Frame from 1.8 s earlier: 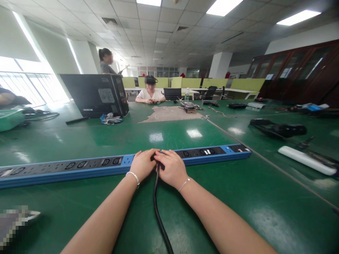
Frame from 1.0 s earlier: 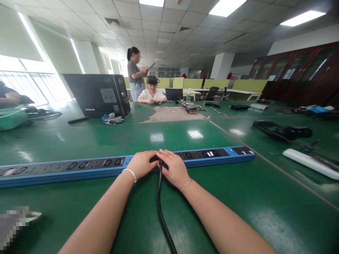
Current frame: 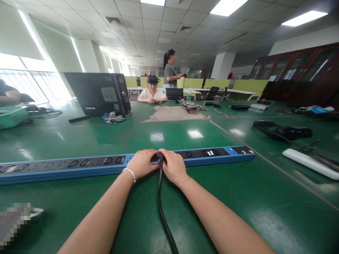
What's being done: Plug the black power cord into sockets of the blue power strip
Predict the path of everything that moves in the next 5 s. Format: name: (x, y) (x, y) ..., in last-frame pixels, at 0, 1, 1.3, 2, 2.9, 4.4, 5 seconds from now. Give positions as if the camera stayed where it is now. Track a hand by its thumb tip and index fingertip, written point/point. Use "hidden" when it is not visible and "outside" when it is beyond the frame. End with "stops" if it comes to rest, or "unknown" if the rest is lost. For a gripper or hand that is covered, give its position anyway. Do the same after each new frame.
black power cord with plug: (159, 200) (160, 200) (161, 200) (179, 193) (212, 195) (215, 201) (214, 200)
right hand: (162, 160)/(158, 150) (162, 157)/(158, 152) (162, 157)/(158, 152) (178, 146)/(178, 141) (198, 149)/(193, 147) (196, 150)/(195, 145) (196, 152)/(196, 144)

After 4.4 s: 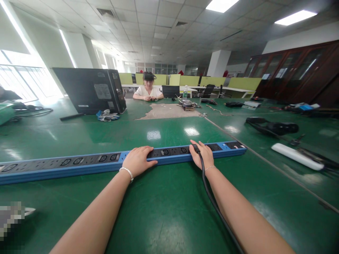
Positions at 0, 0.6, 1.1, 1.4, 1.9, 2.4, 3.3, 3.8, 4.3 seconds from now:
black power cord with plug: (208, 193) (208, 192) (207, 194) (207, 192) (215, 192) (239, 191) (238, 190) (237, 191) (239, 193)
right hand: (191, 146)/(190, 141) (191, 148)/(191, 140) (191, 147)/(191, 141) (192, 146)/(191, 142) (198, 142)/(195, 138) (220, 139)/(215, 138) (216, 142)/(214, 140) stops

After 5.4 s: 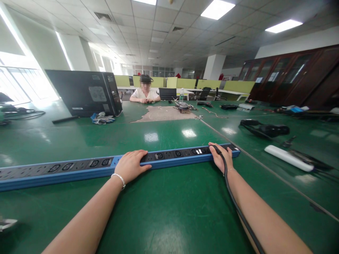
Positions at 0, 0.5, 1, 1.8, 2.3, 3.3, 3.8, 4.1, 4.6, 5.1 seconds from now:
black power cord with plug: (231, 195) (249, 190) (246, 192) (242, 194) (240, 191) (252, 192) (245, 192) (240, 193) (233, 193) (234, 193)
right hand: (211, 147)/(208, 145) (235, 139)/(226, 136) unknown

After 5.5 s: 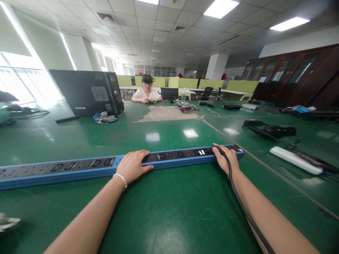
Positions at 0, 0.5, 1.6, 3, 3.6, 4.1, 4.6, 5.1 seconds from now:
black power cord with plug: (237, 195) (249, 193) (209, 195) (207, 200) (206, 201) (205, 198) (217, 197) (197, 200)
right hand: (215, 148)/(212, 145) (226, 141)/(220, 138) (188, 151)/(189, 147) (188, 150)/(188, 148) (188, 150)/(187, 147) (188, 150)/(187, 147) (200, 144)/(194, 144) (172, 150)/(167, 150)

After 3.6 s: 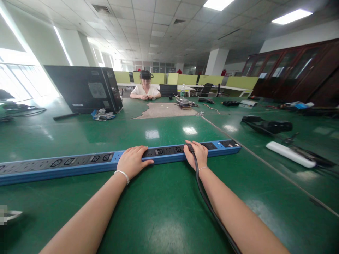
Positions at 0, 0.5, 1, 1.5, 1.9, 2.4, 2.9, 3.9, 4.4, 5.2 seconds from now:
black power cord with plug: (202, 193) (202, 191) (213, 190) (194, 193) (162, 193) (159, 192) (155, 194) stops
left hand: (153, 161)/(148, 149) (153, 160)/(148, 149) (146, 163)/(148, 149) (145, 163)/(147, 147) (146, 161)/(147, 149) (146, 158)/(149, 147) (146, 157)/(150, 142) (147, 157)/(153, 144) (148, 159)/(153, 146) (150, 154)/(154, 147)
right hand: (186, 146)/(185, 143) (186, 145)/(185, 143) (198, 139)/(192, 139) (169, 146)/(165, 145) (147, 145)/(149, 142) (146, 146)/(150, 143) (147, 148)/(150, 144) (148, 150)/(152, 144) (149, 156)/(152, 145) (155, 160)/(152, 147)

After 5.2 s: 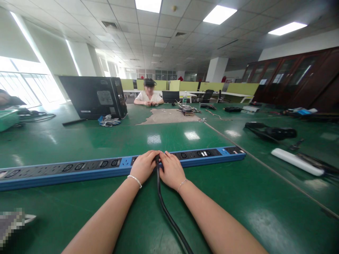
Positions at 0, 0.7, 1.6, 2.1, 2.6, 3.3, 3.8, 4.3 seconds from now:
black power cord with plug: (161, 200) (161, 201) (161, 201) (160, 200) (131, 197) (109, 207) (112, 210) (112, 209)
left hand: (157, 160)/(160, 153) (155, 159)/(159, 154) (155, 159)/(158, 155) (156, 158)/(158, 153) (141, 147)/(140, 141) (126, 159)/(124, 154) (127, 162)/(127, 156) (128, 163)/(126, 157)

